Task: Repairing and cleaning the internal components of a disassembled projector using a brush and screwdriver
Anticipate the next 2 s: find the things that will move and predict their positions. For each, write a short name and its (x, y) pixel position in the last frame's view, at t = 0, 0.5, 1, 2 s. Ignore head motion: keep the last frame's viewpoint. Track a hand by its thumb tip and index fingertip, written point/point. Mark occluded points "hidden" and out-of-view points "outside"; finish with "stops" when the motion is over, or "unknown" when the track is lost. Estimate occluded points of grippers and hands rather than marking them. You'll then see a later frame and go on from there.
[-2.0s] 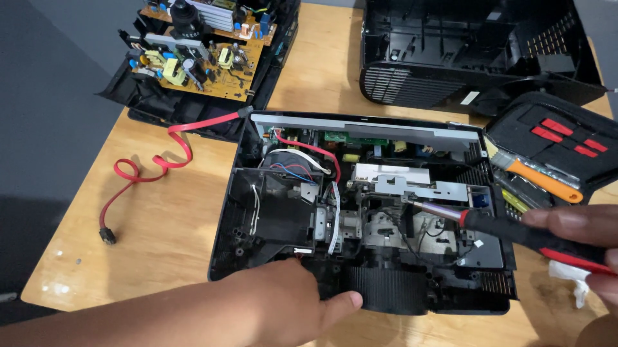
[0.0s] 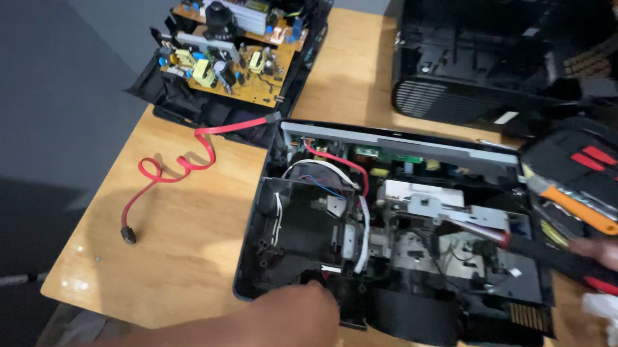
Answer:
left hand: (327, 337)/(316, 320) (326, 281)/(364, 248) (282, 309)/(327, 277) (250, 325)/(208, 274)

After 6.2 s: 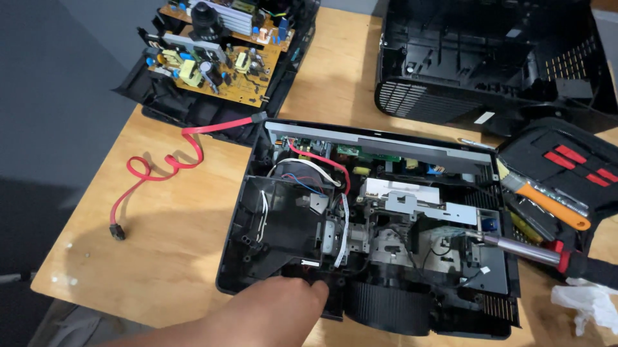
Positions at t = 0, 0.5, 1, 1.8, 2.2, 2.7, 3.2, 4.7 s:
red and black screwdriver: hidden hidden (546, 216) (427, 201) (421, 201) (395, 213) (399, 206) (392, 225)
small metal screwdriver bit: hidden hidden (334, 202) (343, 174) (350, 181) (350, 191) hidden hidden
left hand: (286, 316)/(306, 309) outside/(294, 319) (335, 213)/(346, 201) (333, 176)/(329, 168) (346, 194)/(358, 182) (338, 190)/(347, 183) (326, 196)/(355, 174) (355, 215)/(326, 226)

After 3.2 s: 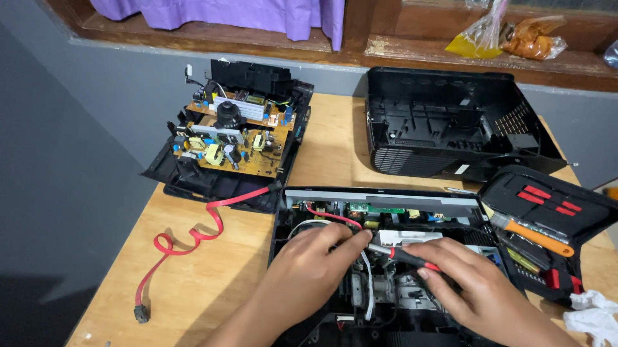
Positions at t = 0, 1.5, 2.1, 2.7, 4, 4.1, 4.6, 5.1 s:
red and black screwdriver: (408, 257) (405, 275) (412, 257) (558, 210) (536, 211) (530, 212) (540, 193) (389, 198)
small metal screwdriver bit: hidden hidden (363, 250) (331, 235) hidden hidden hidden (275, 187)
orange-handled brush: (531, 234) (531, 234) (531, 234) (531, 234) (520, 206) (516, 207) (528, 216) (528, 216)
left hand: (343, 255)/(367, 233) (373, 270)/(348, 283) (358, 244)/(356, 273) (337, 238)/(356, 229) (268, 191)/(287, 192) (268, 189)/(286, 185) (295, 202)/(285, 188) (278, 191)/(292, 167)
right hand: (424, 275)/(404, 248) (414, 289)/(404, 260) (389, 275)/(379, 245) (535, 217)/(533, 216) (525, 216)/(536, 201) (525, 221)/(526, 206) (524, 208)/(523, 189) (390, 207)/(373, 188)

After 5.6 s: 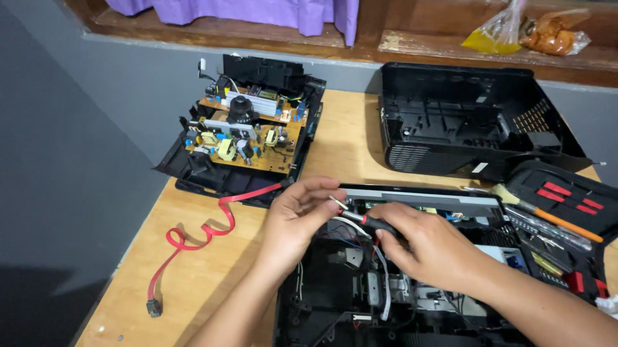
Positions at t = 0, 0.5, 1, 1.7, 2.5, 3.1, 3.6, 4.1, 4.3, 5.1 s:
red and black screwdriver: (377, 224) (383, 220) (384, 222) (385, 220) (512, 229) (495, 253) (483, 251) (484, 248) (500, 251) (454, 210)
small metal screwdriver bit: (338, 202) (337, 204) (346, 213) (388, 237) (442, 267) hidden hidden hidden (443, 265) (415, 244)
left hand: (338, 205)/(337, 186) (338, 206)/(334, 192) (348, 214)/(348, 202) (342, 212)/(345, 206) (306, 190)/(316, 171) (304, 191)/(318, 175) stops
right hand: (379, 232)/(368, 218) (385, 230)/(376, 214) (381, 228)/(370, 211) (381, 222)/(369, 206) (546, 207)/(534, 205) (498, 255)/(492, 235) (476, 255)/(474, 239) (481, 252)/(476, 237) (519, 249)/(512, 234) (460, 187)/(455, 179)

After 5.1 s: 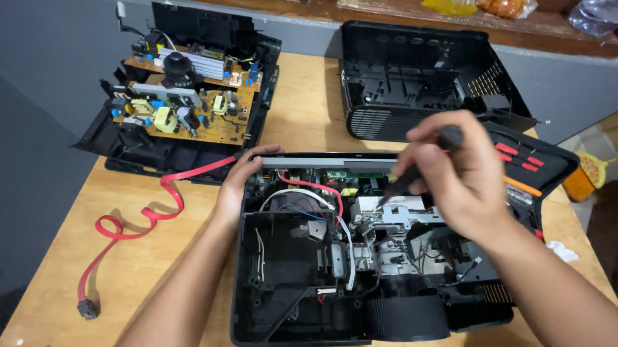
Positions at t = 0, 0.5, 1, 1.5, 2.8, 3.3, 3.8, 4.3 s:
red and black screwdriver: (415, 171) (391, 208) (438, 221) (447, 218) (404, 260) (406, 261) (404, 277) (422, 294)
small metal screwdriver bit: (377, 209) (393, 232) (409, 255) (408, 249) hidden hidden hidden hidden
right hand: (422, 146)/(416, 138) (387, 210)/(377, 197) (445, 202)/(429, 192) (461, 202)/(446, 191) (404, 266)/(394, 254) (404, 266)/(395, 255) (387, 285)/(386, 272) (403, 299)/(393, 295)

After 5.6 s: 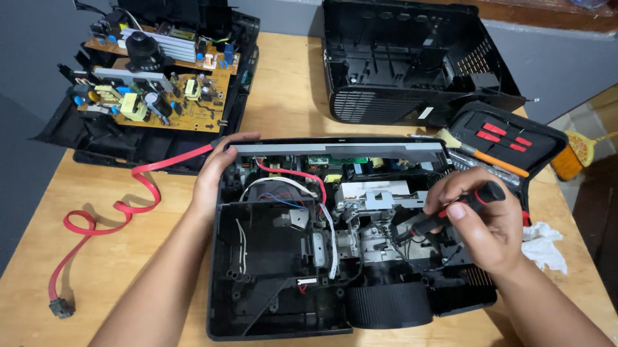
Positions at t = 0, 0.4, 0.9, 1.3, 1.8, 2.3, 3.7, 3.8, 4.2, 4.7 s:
red and black screwdriver: (446, 214) (455, 222) (460, 221) (441, 231) (422, 232) (422, 236) (453, 237) (451, 239) (441, 238) (441, 234)
left hand: (234, 150)/(256, 136) (233, 148)/(255, 136) (234, 148)/(254, 136) (235, 148)/(255, 135) (234, 149)/(254, 136) (235, 149)/(254, 135) (380, 235)/(378, 235) (378, 235)/(371, 235) (382, 232)/(380, 246) (239, 170)/(242, 145)
right hand: (454, 204)/(450, 200) (458, 233)/(451, 209) (470, 244)/(456, 223) (449, 240)/(465, 245) (466, 231)/(453, 236) (438, 240)/(456, 241) (467, 241)/(449, 235) (462, 244)/(449, 235) (450, 246)/(452, 241) (448, 242)/(459, 242)

